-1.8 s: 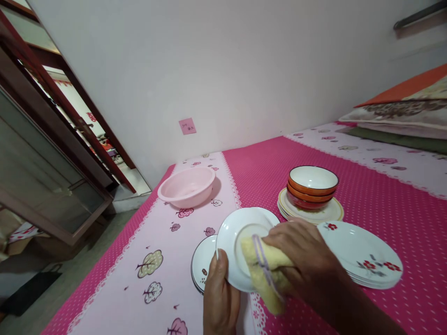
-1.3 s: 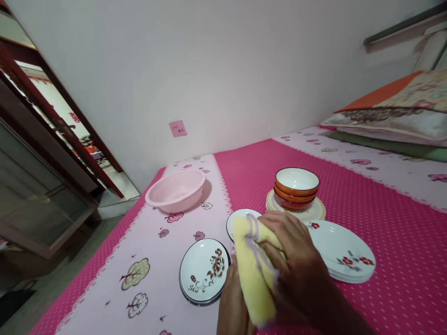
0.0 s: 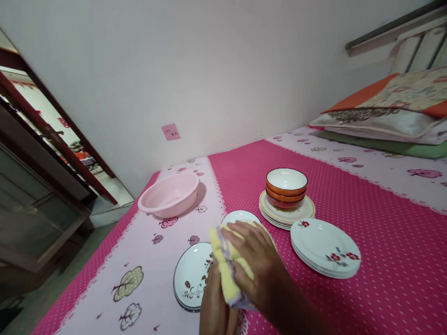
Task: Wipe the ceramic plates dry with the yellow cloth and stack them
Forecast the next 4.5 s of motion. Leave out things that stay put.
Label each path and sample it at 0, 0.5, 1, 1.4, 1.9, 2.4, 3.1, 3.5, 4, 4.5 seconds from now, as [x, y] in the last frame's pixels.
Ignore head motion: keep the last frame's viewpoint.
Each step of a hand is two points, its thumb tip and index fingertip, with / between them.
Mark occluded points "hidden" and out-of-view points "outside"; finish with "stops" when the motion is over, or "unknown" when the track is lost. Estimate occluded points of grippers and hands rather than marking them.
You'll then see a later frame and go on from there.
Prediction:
yellow cloth with purple trim: [234, 261] [258, 245] [236, 263] [252, 249] [221, 277] [212, 289] [212, 278] [274, 228] [252, 253] [309, 205]
white plate with brown flowers: [244, 263] [244, 264] [250, 279] [240, 266] [228, 263] [220, 264] [218, 272] [240, 241] [254, 295] [231, 257]
left hand: [219, 257]/[226, 241] [215, 251]/[227, 238] [219, 252]/[232, 240] [205, 252]/[221, 238] [197, 257]/[213, 241] [195, 260]/[210, 253] [188, 257]/[212, 252] [195, 252]/[196, 253] [230, 268]/[229, 276] [213, 255]/[205, 273]
right hand: [241, 257]/[223, 231] [256, 227]/[253, 208] [237, 255]/[221, 231] [251, 232]/[247, 213] [220, 289]/[203, 253] [208, 309]/[191, 278] [224, 274]/[208, 256] [260, 226]/[256, 222] [251, 266]/[242, 258] [299, 204]/[303, 196]

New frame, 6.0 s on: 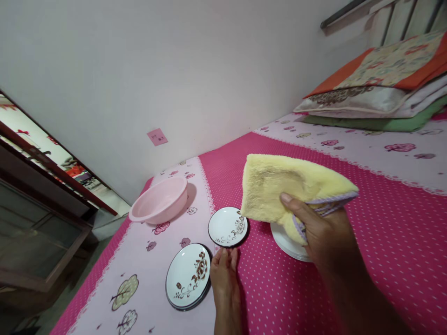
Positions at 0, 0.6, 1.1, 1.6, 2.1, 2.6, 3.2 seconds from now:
left hand: [226, 247]/[224, 248] [227, 251]/[221, 246] [250, 252]/[241, 236] [246, 251]/[241, 239] [253, 254]/[246, 241] [256, 255]/[249, 240] [253, 253]/[247, 241]
right hand: [281, 191]/[288, 183] [281, 190]/[286, 181] [280, 191]/[283, 187] [279, 192]/[281, 189] [278, 192]/[282, 194] [278, 192]/[280, 189] [276, 192]/[280, 181]

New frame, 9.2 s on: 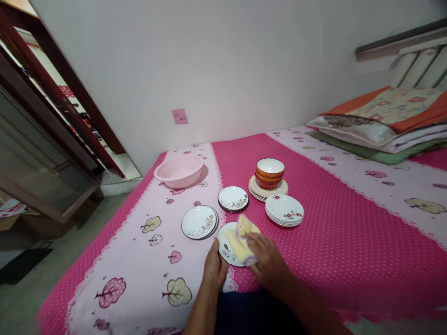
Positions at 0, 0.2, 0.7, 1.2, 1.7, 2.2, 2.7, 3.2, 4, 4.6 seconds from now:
yellow cloth with purple trim: [242, 240] [245, 253] [231, 243] [247, 242] [247, 248] [248, 249] [245, 231] [244, 257] [262, 241] [247, 228]
white plate with brown flowers: [236, 245] [235, 243] [239, 244] [238, 244] [237, 244] [238, 244] [237, 245] [240, 245] [239, 245] [243, 257]
left hand: [219, 236]/[227, 233] [218, 235]/[228, 232] [222, 237]/[230, 234] [222, 235]/[229, 234] [234, 239]/[229, 235] [222, 234]/[231, 235] [220, 238]/[228, 234] [222, 236]/[229, 235] [225, 235]/[228, 235] [226, 239]/[232, 235]
right hand: [254, 259]/[242, 241] [263, 279]/[243, 256] [241, 266]/[223, 247] [251, 268]/[242, 243] [255, 238]/[248, 239] [251, 285]/[235, 256] [241, 245]/[228, 233] [242, 279]/[228, 263] [266, 248]/[259, 243] [243, 236]/[239, 229]

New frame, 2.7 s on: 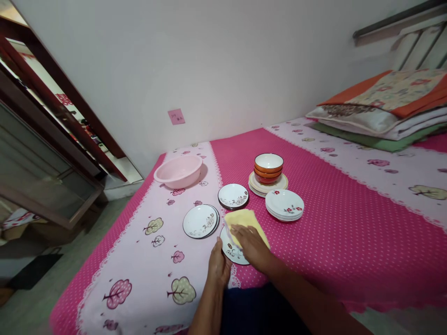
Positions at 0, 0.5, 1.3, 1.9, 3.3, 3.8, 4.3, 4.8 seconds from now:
yellow cloth with purple trim: [246, 228] [246, 254] [262, 238] [247, 225] [272, 263] [274, 260] [283, 252] [252, 286]
white plate with brown flowers: [239, 243] [241, 243] [240, 242] [244, 255] [239, 253] [239, 257] [248, 245] [241, 283]
left hand: [222, 236]/[229, 233] [223, 235]/[230, 233] [226, 233]/[230, 233] [227, 238]/[233, 233] [219, 244]/[221, 239] [216, 244]/[217, 238] [221, 247]/[227, 243] [216, 249]/[231, 243]
right hand: [243, 242]/[229, 231] [245, 276]/[230, 261] [266, 244]/[260, 240] [242, 233]/[239, 227] [261, 251]/[255, 241] [263, 249]/[254, 241] [267, 254]/[266, 243] [270, 303]/[254, 282]

